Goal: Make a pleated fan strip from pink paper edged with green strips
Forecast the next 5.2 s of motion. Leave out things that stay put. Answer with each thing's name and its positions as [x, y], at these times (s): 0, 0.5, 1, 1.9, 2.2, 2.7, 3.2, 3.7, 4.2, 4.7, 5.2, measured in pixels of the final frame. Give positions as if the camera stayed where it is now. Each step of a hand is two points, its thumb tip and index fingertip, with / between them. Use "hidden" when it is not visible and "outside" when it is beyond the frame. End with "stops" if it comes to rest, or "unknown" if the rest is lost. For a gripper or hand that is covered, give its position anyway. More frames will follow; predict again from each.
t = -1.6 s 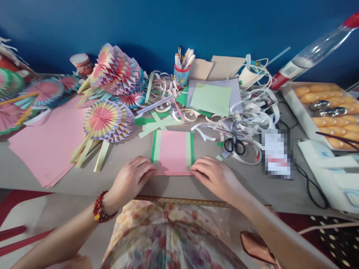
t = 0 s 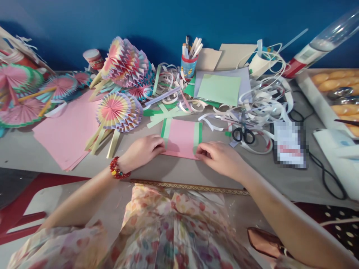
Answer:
left hand: [166, 147]/[162, 151] [165, 148]/[162, 152] [164, 148]/[161, 153] [163, 149]/[160, 154] [163, 149]/[160, 154] [163, 149]/[160, 153] [160, 152]/[176, 153] [159, 153]/[181, 155] [156, 171]/[165, 151] [150, 165]/[157, 150] unknown
right hand: [199, 154]/[199, 156] [199, 154]/[200, 157] [199, 155]/[200, 157] [199, 156]/[201, 158] [198, 156]/[201, 158] [196, 156]/[201, 158] [195, 161]/[183, 158] [198, 162]/[186, 158] [212, 165]/[197, 158] [207, 157]/[198, 156] [193, 176]/[188, 170]

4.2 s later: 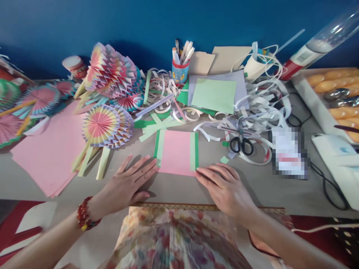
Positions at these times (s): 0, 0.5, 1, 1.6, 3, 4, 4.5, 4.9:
left hand: [150, 191]/[159, 169] [143, 189]/[150, 171] unknown
right hand: [209, 182]/[193, 175] [203, 174]/[195, 173] [189, 202]/[184, 197] [200, 180]/[194, 179] [199, 167]/[199, 169] stops

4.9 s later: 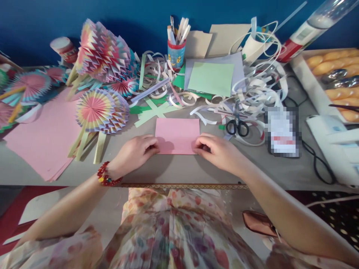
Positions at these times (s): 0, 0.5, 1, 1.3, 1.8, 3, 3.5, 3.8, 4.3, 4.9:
pink paper with green edge strips: [177, 136] [178, 136] [177, 136] [177, 136] [177, 136] [175, 138] [170, 155] [180, 142] [177, 141] [177, 141]
left hand: [159, 148]/[157, 151] [158, 147]/[157, 151] [158, 148]/[157, 151] [158, 148]/[159, 149] [158, 155]/[176, 153] [151, 170]/[164, 165] [166, 160]/[175, 149] [163, 150]/[172, 135] [161, 154]/[164, 151] [159, 153]/[159, 155]
right hand: [196, 149]/[198, 151] [196, 150]/[198, 152] [196, 150]/[196, 152] [198, 150]/[191, 150] [199, 157]/[184, 151] [201, 155]/[192, 153] [189, 175]/[184, 157] [187, 168]/[181, 153] [199, 156]/[193, 157] [197, 158]/[196, 160]

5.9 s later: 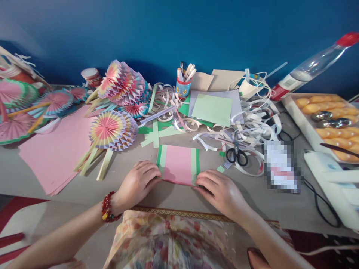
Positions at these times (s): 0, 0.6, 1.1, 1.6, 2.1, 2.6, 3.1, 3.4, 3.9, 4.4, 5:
pink paper with green edge strips: [178, 165] [179, 167] [179, 164] [179, 165] [179, 165] [180, 166] [181, 164] [182, 165] [183, 166] [184, 165] [182, 155]
left hand: [160, 177]/[160, 178] [155, 180]/[158, 180] [155, 180]/[160, 173] [148, 173]/[156, 173] [145, 171]/[155, 169] [149, 176]/[159, 170] [161, 180]/[162, 177] [159, 179]/[163, 178] [168, 175]/[167, 176] [172, 172]/[171, 171] [178, 165]/[177, 159]
right hand: [198, 185]/[197, 187] [198, 189]/[196, 189] [198, 187]/[196, 184] [211, 182]/[205, 181] [210, 177]/[203, 179] [197, 192]/[196, 177] [199, 183]/[195, 182] [201, 184]/[198, 184] [207, 184]/[205, 185] [199, 176]/[198, 179] [197, 163]/[196, 167]

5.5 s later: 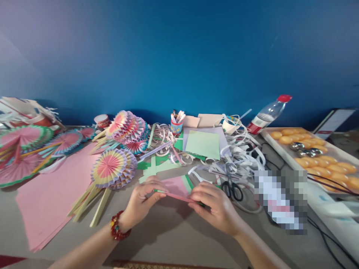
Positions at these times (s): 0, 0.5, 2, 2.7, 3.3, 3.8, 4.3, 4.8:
left hand: [166, 193]/[168, 195] [165, 193]/[169, 196] [164, 191]/[164, 193] [166, 195]/[164, 185] [165, 189]/[164, 190] [162, 187]/[165, 190] [161, 186]/[164, 189] [158, 191]/[163, 187]
right hand: [193, 202]/[191, 203] [194, 200]/[197, 205] [195, 202]/[203, 207] [196, 200]/[204, 206] [198, 195]/[202, 203] [198, 196]/[202, 204] [199, 197]/[201, 204] [203, 199]/[195, 194]

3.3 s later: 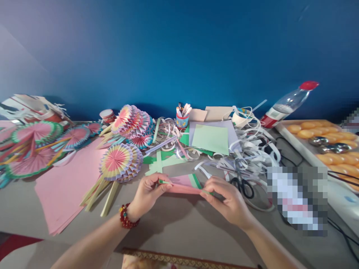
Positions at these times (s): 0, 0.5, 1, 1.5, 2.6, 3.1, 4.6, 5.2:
pink paper with green edge strips: [183, 185] [183, 184] [183, 183] [182, 181] [184, 198] [183, 195] stops
left hand: [170, 184]/[169, 185] [167, 182]/[170, 185] [166, 181]/[169, 184] [163, 186]/[168, 183] [163, 210]/[165, 211] [162, 205]/[163, 209] [163, 202]/[162, 207] [163, 202]/[161, 207]
right hand: [204, 191]/[208, 199] [205, 192]/[208, 200] [205, 193]/[208, 200] [210, 195]/[201, 190] [209, 220]/[208, 226] [206, 212]/[211, 219] [205, 209]/[210, 212] [205, 209]/[209, 212]

